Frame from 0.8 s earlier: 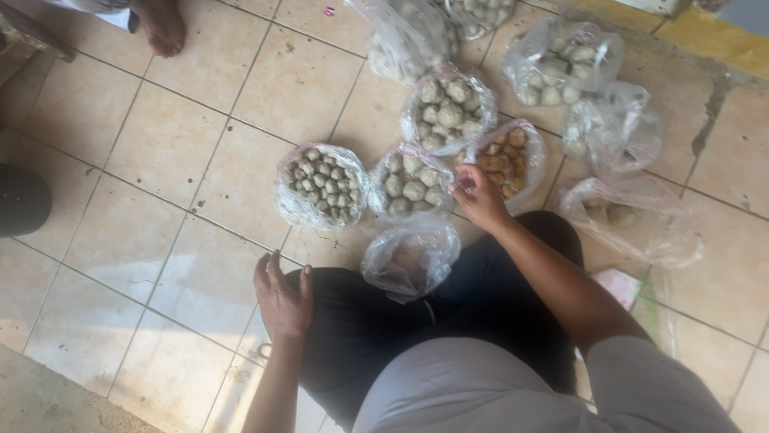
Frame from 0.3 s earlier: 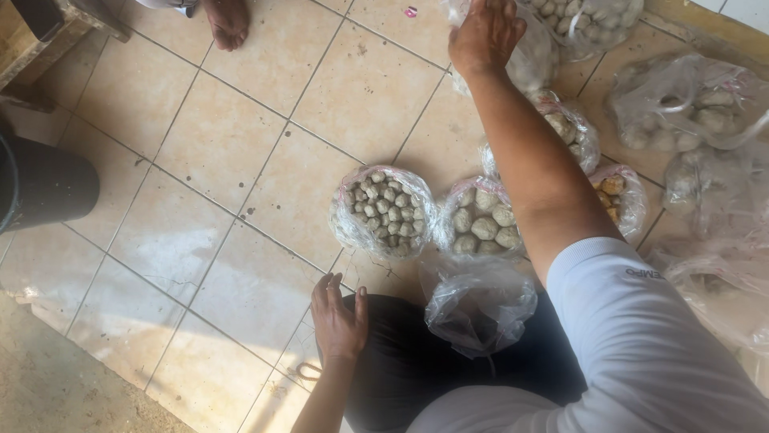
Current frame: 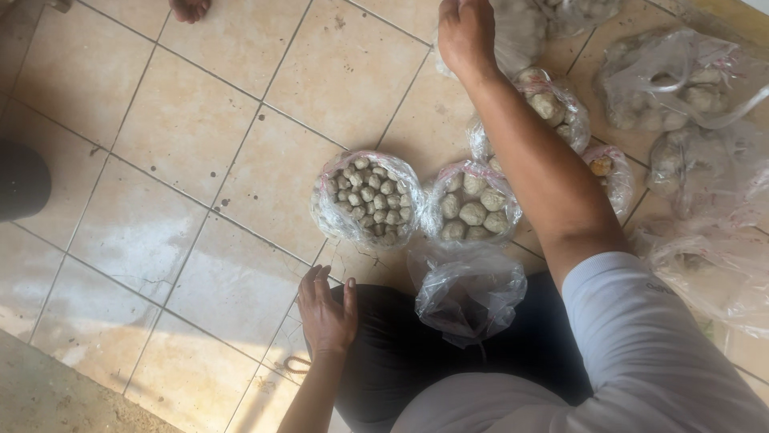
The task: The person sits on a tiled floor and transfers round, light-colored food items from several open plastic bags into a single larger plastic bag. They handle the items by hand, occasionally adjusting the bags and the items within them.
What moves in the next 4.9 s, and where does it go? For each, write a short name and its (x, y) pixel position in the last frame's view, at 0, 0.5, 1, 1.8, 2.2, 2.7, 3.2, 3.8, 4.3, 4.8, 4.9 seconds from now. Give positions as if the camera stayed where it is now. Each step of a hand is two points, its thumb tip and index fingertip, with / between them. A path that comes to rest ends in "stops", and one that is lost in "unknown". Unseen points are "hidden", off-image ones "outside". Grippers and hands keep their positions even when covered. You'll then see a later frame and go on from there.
bunched plastic bag of pale meatballs: (507, 34) (415, 108) (418, 123) stops
clear plastic bag with rolled rim: (469, 291) (469, 291) (462, 313) (470, 283) (478, 304) (480, 319) (482, 301) stops
crumpled clear bag of large meatballs: (709, 174) (709, 174) (709, 174) (709, 174) (709, 174) (709, 174) (709, 174) (709, 174) (709, 174) outside outside
nearly empty pinkish plastic bag: (709, 271) (709, 271) (709, 271) (709, 271) (709, 271) (709, 271) (744, 298) outside (764, 312) stops
left hand: (350, 283)/(325, 270) (346, 278)/(323, 269) (404, 295)/(388, 282) (450, 275)/(410, 256) (456, 301)/(412, 269) (455, 309)/(455, 292) (465, 310)/(461, 275) (466, 316)/(460, 278) (467, 316)/(468, 282) stops
right hand: (448, 8)/(448, 5) (449, 81)/(446, 70) (499, 290)/(495, 282) (492, 330)/(489, 312) (618, 282)/(616, 270) (507, 324)/(508, 311) (757, 350)/(766, 344) (723, 241)/(726, 235) (641, 205)/(652, 194) (705, 229)/(706, 229) (722, 220)/(720, 219)

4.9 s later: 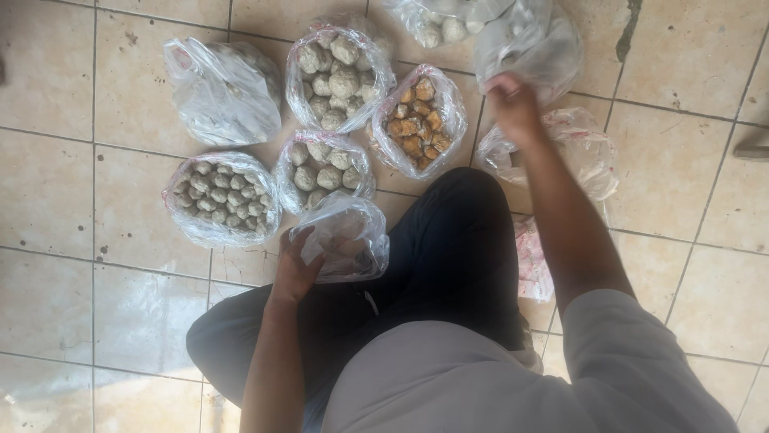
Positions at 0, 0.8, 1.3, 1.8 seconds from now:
crumpled clear bag of large meatballs: (526, 51) (537, 63) (530, 60) (487, 76)
left hand: (325, 257)/(312, 225) (329, 253)/(316, 225) (330, 251)/(314, 225) (321, 254)/(296, 222)
right hand: (491, 87)/(490, 87) (551, 59)/(603, 10) (462, 107)/(471, 82) (330, 256)/(318, 247)

